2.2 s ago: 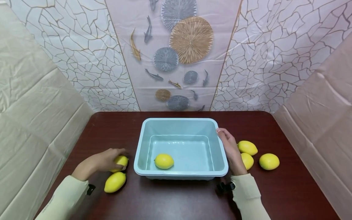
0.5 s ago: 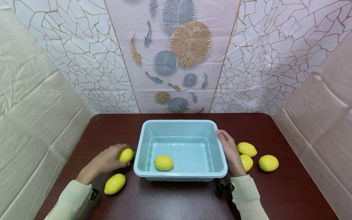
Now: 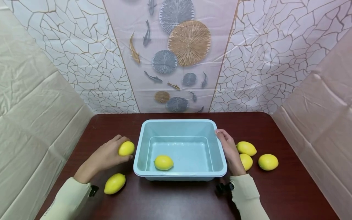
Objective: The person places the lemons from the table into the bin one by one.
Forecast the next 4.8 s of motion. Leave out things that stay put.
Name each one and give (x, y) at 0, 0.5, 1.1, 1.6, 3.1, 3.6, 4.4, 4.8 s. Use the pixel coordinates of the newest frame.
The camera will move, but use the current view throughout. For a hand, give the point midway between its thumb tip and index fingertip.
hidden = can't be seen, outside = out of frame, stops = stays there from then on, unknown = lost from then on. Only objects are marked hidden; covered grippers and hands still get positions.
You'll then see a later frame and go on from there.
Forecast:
yellow lemon: (126, 149) (125, 140) (130, 135) (136, 133) (159, 137) (164, 141) (161, 147) (169, 146)
left hand: (135, 149) (135, 139) (140, 133) (143, 132) (165, 137) (170, 143) (164, 150) (173, 150)

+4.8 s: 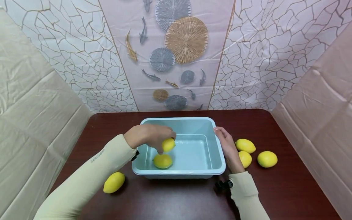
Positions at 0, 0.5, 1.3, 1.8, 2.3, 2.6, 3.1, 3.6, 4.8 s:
yellow lemon: (167, 145) (177, 145) (185, 150) (188, 148) (185, 151) (184, 151) (183, 151) (181, 152) (181, 149)
left hand: (171, 149) (181, 149) (190, 151) (193, 151) (189, 153) (188, 152) (186, 153) (187, 153) (191, 133)

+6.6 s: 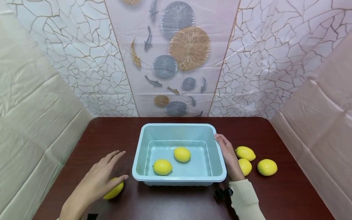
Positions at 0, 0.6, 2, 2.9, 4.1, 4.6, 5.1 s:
yellow lemon: (113, 189) (114, 186) (121, 190) (122, 190) (114, 172) (115, 159) (123, 146)
left hand: (131, 163) (127, 177) (130, 190) (131, 187) (125, 167) (126, 154) (133, 142)

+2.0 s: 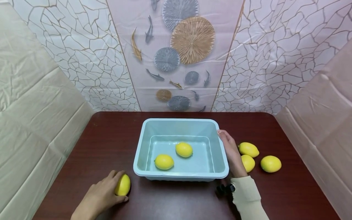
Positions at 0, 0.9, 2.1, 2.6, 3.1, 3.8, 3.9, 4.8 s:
yellow lemon: (122, 185) (123, 185) (115, 168) (115, 156) (123, 143) (143, 128) (145, 127) (162, 113)
left hand: (131, 185) (133, 182) (126, 163) (127, 150) (133, 139) (154, 126) (156, 125) (172, 112)

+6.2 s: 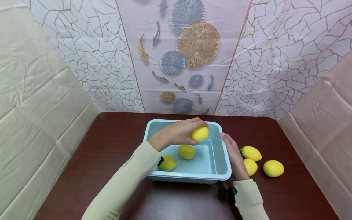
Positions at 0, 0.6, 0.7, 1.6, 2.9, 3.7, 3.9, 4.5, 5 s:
yellow lemon: (200, 134) (203, 140) (203, 141) (205, 148) (205, 150) stops
left hand: (206, 135) (209, 141) (209, 142) (210, 149) (208, 151) (210, 146) (209, 145) (192, 135) (172, 132)

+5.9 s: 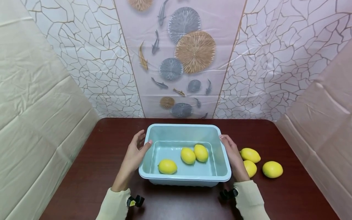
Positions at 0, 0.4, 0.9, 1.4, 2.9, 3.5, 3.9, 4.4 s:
right hand: (222, 135) (222, 136) (222, 135) (222, 135) (223, 135) (237, 138) (245, 145) (247, 150)

